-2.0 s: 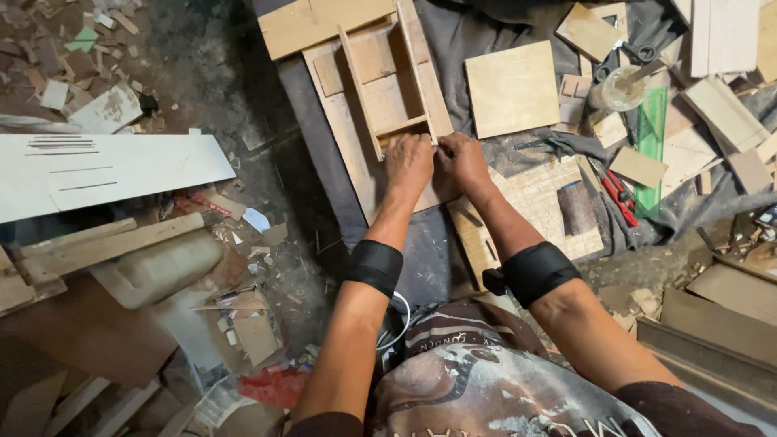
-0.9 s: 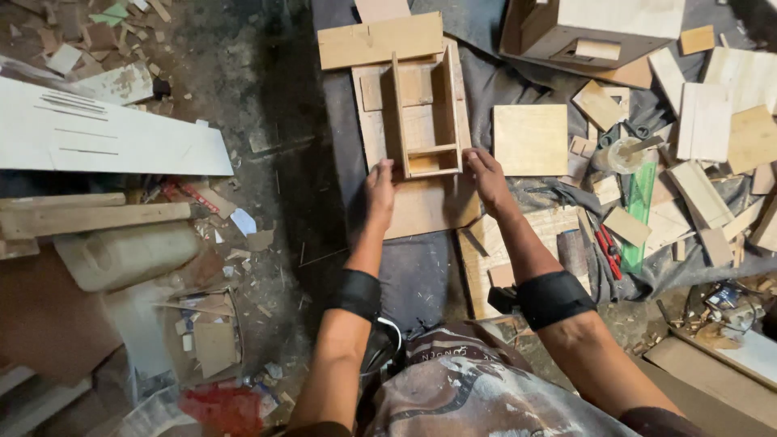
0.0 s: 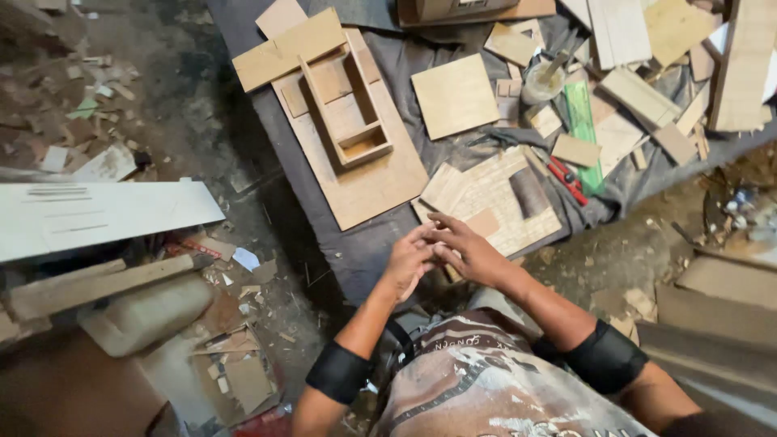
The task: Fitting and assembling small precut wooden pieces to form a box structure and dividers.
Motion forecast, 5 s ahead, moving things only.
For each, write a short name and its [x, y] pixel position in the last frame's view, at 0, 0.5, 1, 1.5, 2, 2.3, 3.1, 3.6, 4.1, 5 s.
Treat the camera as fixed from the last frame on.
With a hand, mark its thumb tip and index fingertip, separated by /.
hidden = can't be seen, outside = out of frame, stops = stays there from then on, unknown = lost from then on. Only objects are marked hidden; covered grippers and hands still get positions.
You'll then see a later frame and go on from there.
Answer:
long rectangular plywood strip: [288, 50] [288, 50] [288, 50] [288, 50] [288, 50] [288, 50] [280, 42] [246, 3] [284, 5] [295, 31]
left hand: [439, 250]/[443, 233] [471, 240]/[480, 249] [505, 271]/[485, 270] [478, 295]/[463, 292] [320, 268]/[336, 251] [292, 273]/[297, 266] [251, 62]/[246, 42] [198, 17]/[204, 22] [198, 21]/outside [304, 21]/[335, 12]
right hand: [439, 252]/[426, 235] [528, 285]/[497, 255] [514, 271]/[507, 270] [474, 276]/[478, 278] [430, 262]/[431, 251] [396, 286]/[397, 273] [330, 218]/[345, 214] [281, 159]/[293, 155] [244, 7]/[278, 13] [257, 42]/[275, 50]

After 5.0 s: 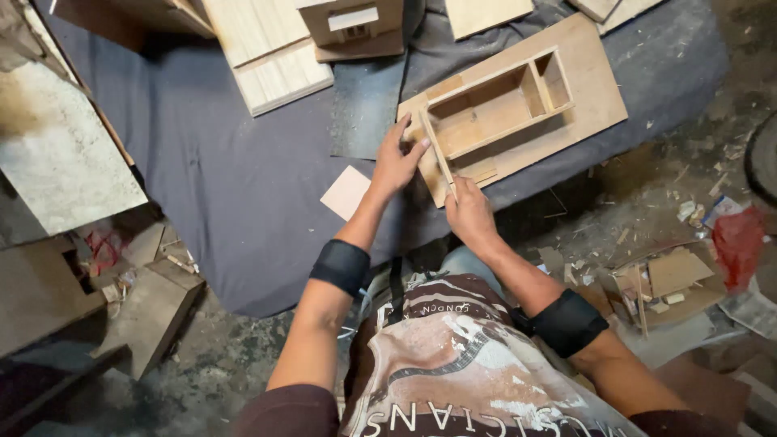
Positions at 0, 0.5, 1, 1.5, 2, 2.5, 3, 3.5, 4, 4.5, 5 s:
long rectangular plywood strip: [437, 152] [430, 159] [428, 182] [475, 157] [630, 80] [697, 61] outside outside stops
left hand: [427, 142]/[408, 113] [399, 122]/[398, 121] [371, 153]/[385, 148] [456, 152]/[461, 154] [600, 40]/[587, 41] [646, 30]/[629, 45] outside outside outside outside outside
right hand: [449, 193]/[453, 177] [449, 209]/[452, 184] [448, 235]/[441, 202] [473, 226]/[486, 184] outside outside outside outside outside outside outside

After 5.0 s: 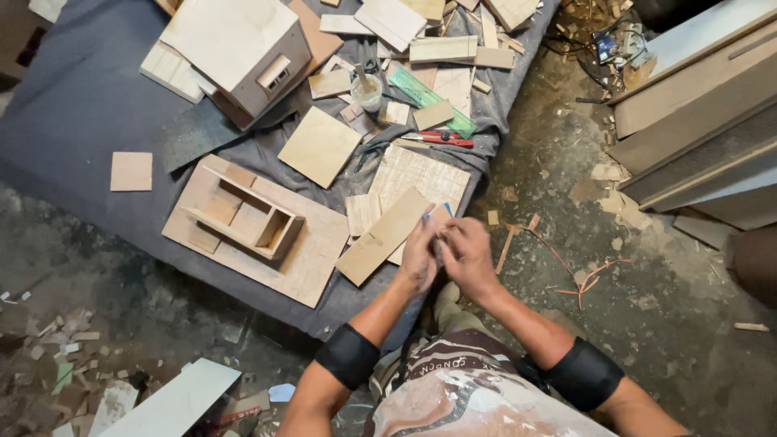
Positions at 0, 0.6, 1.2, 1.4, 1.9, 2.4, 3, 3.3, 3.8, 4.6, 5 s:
long rectangular plywood strip: [384, 235] [384, 235] [384, 235] [384, 233] [398, 244] stops
small pinkish wooden block: [438, 220] [433, 219] [430, 205] [429, 200] [426, 190] [439, 209] [423, 193] [427, 200] [427, 190] [440, 207] [449, 217]
dark brown sandpaper piece: [439, 231] [439, 221] [452, 257] [469, 239] [420, 199] [436, 221] [419, 203] [423, 210] [423, 200] [438, 218] [446, 227]
left hand: [428, 222]/[442, 211] [427, 225]/[435, 216] [430, 240]/[428, 230] [418, 235]/[403, 200] [432, 246]/[420, 220] stops
right hand: [441, 243]/[444, 229] [438, 247]/[438, 230] [457, 270]/[457, 256] [471, 254]/[473, 241] [429, 209]/[427, 190] [441, 229]/[434, 207] [427, 215]/[420, 193] [430, 218]/[420, 198] [427, 210]/[418, 187] [442, 229]/[435, 205] [450, 237]/[442, 215]

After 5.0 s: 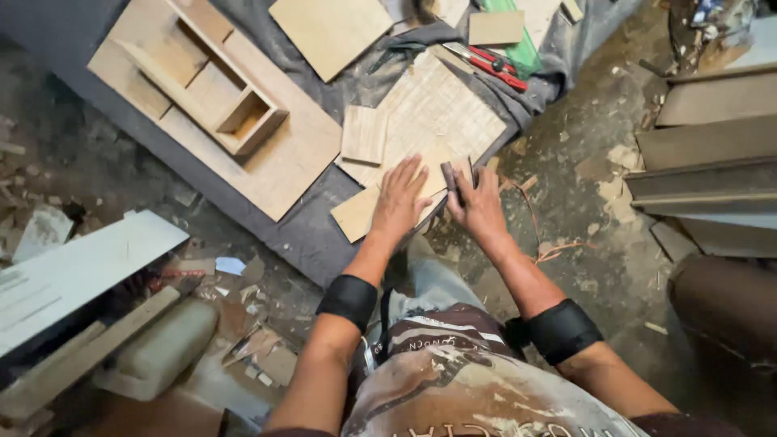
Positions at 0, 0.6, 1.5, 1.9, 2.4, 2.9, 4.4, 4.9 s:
long rectangular plywood strip: [391, 195] [388, 197] [388, 197] [392, 191] [399, 204] [408, 191] [418, 190] [419, 187]
small pinkish wooden block: [460, 171] [438, 165] [440, 157] [466, 149] [500, 138] [535, 127] hidden [486, 235]
dark brown sandpaper piece: [450, 178] [428, 174] [431, 165] [425, 165] [442, 159] [524, 134] [508, 182] [490, 223]
left hand: [429, 202]/[426, 169] [425, 200]/[413, 159] [423, 202]/[413, 159] [414, 213]/[405, 176] [413, 197]/[424, 175] [404, 189]/[417, 164] [436, 200]/[444, 190] [451, 197]/[458, 190]
right hand: [452, 194]/[454, 168] [432, 195]/[433, 166] [436, 187]/[438, 162] [427, 189]/[421, 163] [439, 186]/[441, 157] [516, 157]/[534, 136] [507, 194]/[512, 177] [503, 209]/[484, 221]

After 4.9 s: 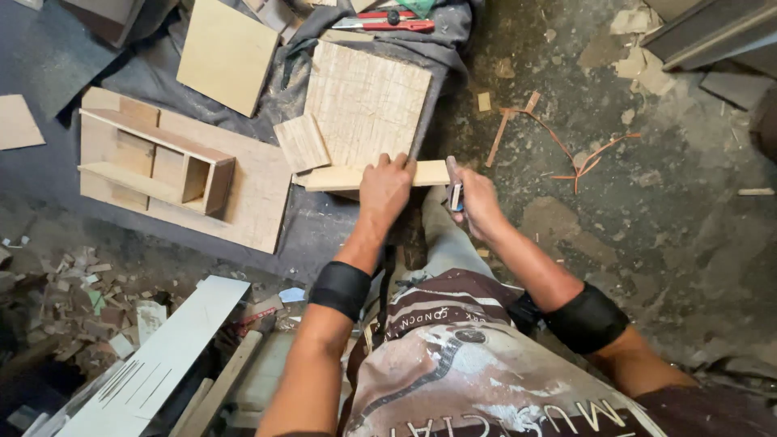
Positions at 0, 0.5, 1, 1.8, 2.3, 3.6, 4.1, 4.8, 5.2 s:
small pinkish wooden block: [455, 195] [461, 197] [458, 176] [459, 173] [465, 196] [465, 191] hidden hidden hidden
dark brown sandpaper piece: [454, 182] [457, 184] [453, 167] [455, 164] [458, 182] [458, 179] [444, 147] [454, 171] [447, 154]
right hand: [460, 164]/[449, 182] [467, 172]/[455, 191] [455, 150]/[448, 170] [453, 146]/[448, 165] [453, 153]/[454, 183] [460, 160]/[452, 181] [445, 136]/[444, 160] [451, 147]/[440, 164] [455, 155]/[448, 139]

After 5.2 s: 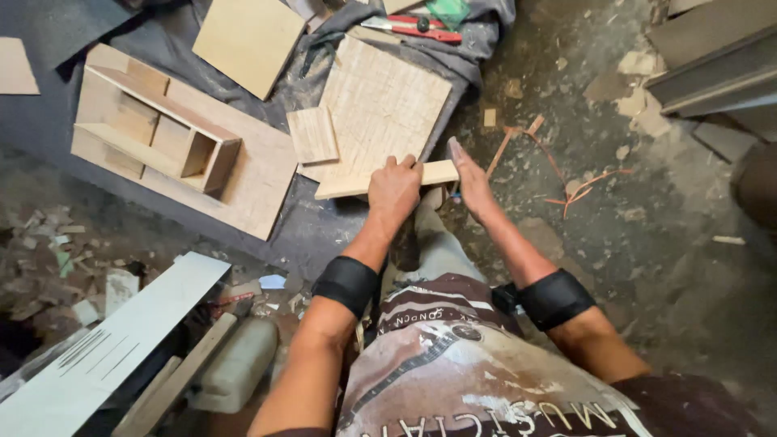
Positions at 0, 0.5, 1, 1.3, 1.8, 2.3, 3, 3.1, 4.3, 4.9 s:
long rectangular plywood strip: [387, 180] [387, 190] [370, 186] [371, 186] [370, 185] [367, 188] [361, 180] stops
small pinkish wooden block: hidden hidden hidden [447, 193] [450, 187] [446, 194] [438, 206] [441, 215] [442, 208] [435, 200]
dark brown sandpaper piece: [455, 160] [466, 156] [445, 181] [445, 180] [447, 177] [472, 181] [436, 195] [436, 205] [439, 198] [432, 188]
left hand: [412, 179]/[413, 173] [411, 189]/[421, 161] [417, 215]/[413, 162] [415, 215]/[415, 164] [413, 215]/[412, 164] [409, 210]/[409, 167] [394, 184]/[398, 183] stops
right hand: [463, 162]/[457, 145] [480, 145]/[464, 145] [453, 173]/[439, 177] [455, 171]/[442, 188] [454, 162]/[449, 176] [481, 173]/[469, 181] [443, 175]/[432, 188] [439, 176]/[429, 201] [439, 179]/[433, 203] [432, 163]/[420, 184]

